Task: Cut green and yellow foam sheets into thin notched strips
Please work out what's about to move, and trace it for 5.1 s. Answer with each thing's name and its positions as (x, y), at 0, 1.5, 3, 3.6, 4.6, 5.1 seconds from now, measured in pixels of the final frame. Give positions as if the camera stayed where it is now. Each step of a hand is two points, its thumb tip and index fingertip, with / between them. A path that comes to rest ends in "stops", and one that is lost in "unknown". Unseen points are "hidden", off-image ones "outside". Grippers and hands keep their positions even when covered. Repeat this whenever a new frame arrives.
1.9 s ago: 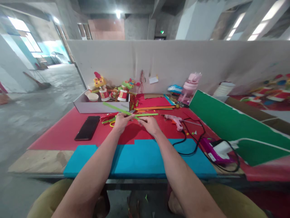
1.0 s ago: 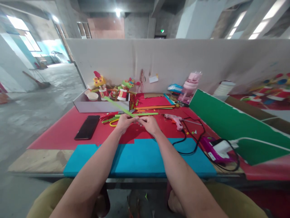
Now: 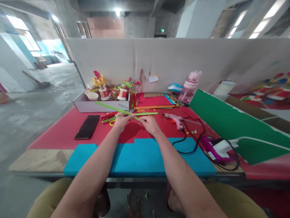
long light-green foam strip: (119, 110) (117, 109) (116, 110) (115, 110) (112, 112) (114, 118)

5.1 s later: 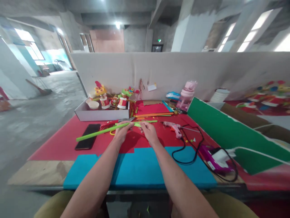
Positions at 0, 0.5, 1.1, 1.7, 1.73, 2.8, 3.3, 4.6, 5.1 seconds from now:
long light-green foam strip: (114, 128) (128, 130) (131, 142) (144, 149) (144, 149) stops
right hand: (139, 124)/(137, 128) (144, 114)/(142, 118) (138, 118)/(135, 120) (133, 127)/(131, 132) (133, 127)/(131, 133) (132, 127)/(130, 130) stops

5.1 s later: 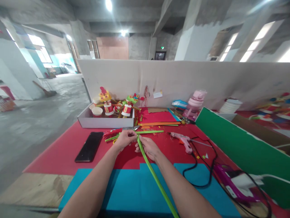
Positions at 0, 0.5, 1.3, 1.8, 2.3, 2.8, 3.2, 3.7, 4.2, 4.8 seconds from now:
long light-green foam strip: (150, 168) (150, 168) (150, 167) (152, 168) (151, 169) (152, 169) (151, 171) (155, 169) (154, 168) (155, 140)
left hand: (139, 136)/(137, 138) (139, 136)/(137, 138) (138, 137)/(137, 138) (138, 137)/(135, 138) (139, 137)/(135, 138) (138, 137)/(135, 138) (138, 137)/(135, 139) (138, 139)/(138, 137) (139, 140)/(137, 139) (132, 129)/(129, 131)
right hand: (139, 135)/(137, 141) (138, 135)/(137, 141) (137, 136)/(137, 143) (135, 139)/(136, 139) (137, 137)/(139, 139) (138, 138)/(139, 139) (138, 140)/(139, 140) (137, 139)/(138, 138) (137, 140)/(137, 140) (155, 143)/(155, 144)

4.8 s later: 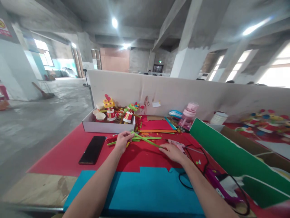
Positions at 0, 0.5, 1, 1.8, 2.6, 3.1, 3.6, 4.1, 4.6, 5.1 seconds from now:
long light-green foam strip: (155, 145) (159, 149) (161, 152) (161, 151) (162, 155) (162, 155) (163, 155) (165, 157) (164, 152) (164, 156)
left hand: (135, 134)/(131, 136) (139, 136)/(136, 138) (142, 140)/(141, 139) (141, 138)/(140, 139) (142, 139)/(140, 140) (142, 139)/(140, 140) (140, 138)/(139, 139) (140, 137)/(139, 138) (139, 138)/(139, 137) (141, 140)/(140, 138)
right hand: (155, 147)/(155, 149) (140, 137)/(139, 139) (142, 139)/(141, 141) (142, 139)/(140, 140) (142, 139)/(140, 143) (141, 140)/(140, 143) (140, 142)/(139, 141) (142, 139)/(139, 144) (145, 138)/(141, 140) (142, 141)/(139, 144)

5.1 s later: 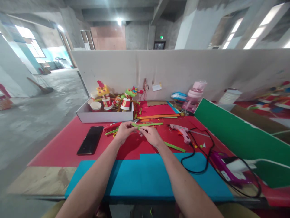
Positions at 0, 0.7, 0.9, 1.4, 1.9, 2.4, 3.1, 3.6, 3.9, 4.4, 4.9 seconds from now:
left hand: (138, 127)/(138, 126) (138, 129)/(139, 129) (137, 129)/(139, 130) (138, 130)/(139, 131) (139, 131)/(140, 132) (139, 131)/(139, 132) (138, 129)/(137, 129) (138, 128)/(138, 125) (137, 127)/(137, 123) (138, 126)/(138, 124) (137, 126)/(138, 126)

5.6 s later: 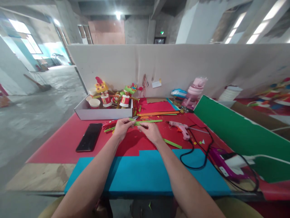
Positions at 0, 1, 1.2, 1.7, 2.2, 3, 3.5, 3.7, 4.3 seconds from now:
long light-green foam strip: (164, 140) (158, 135) (157, 134) (166, 140) (165, 138) (163, 136) (163, 134) (163, 134) (162, 136)
left hand: (136, 122)/(136, 122) (135, 121)/(136, 121) (133, 120)/(134, 114) (138, 127)/(139, 127) (137, 126)/(138, 128) (136, 126)/(137, 126) (136, 126)/(139, 123) (136, 126)/(138, 126) (137, 124)/(139, 121)

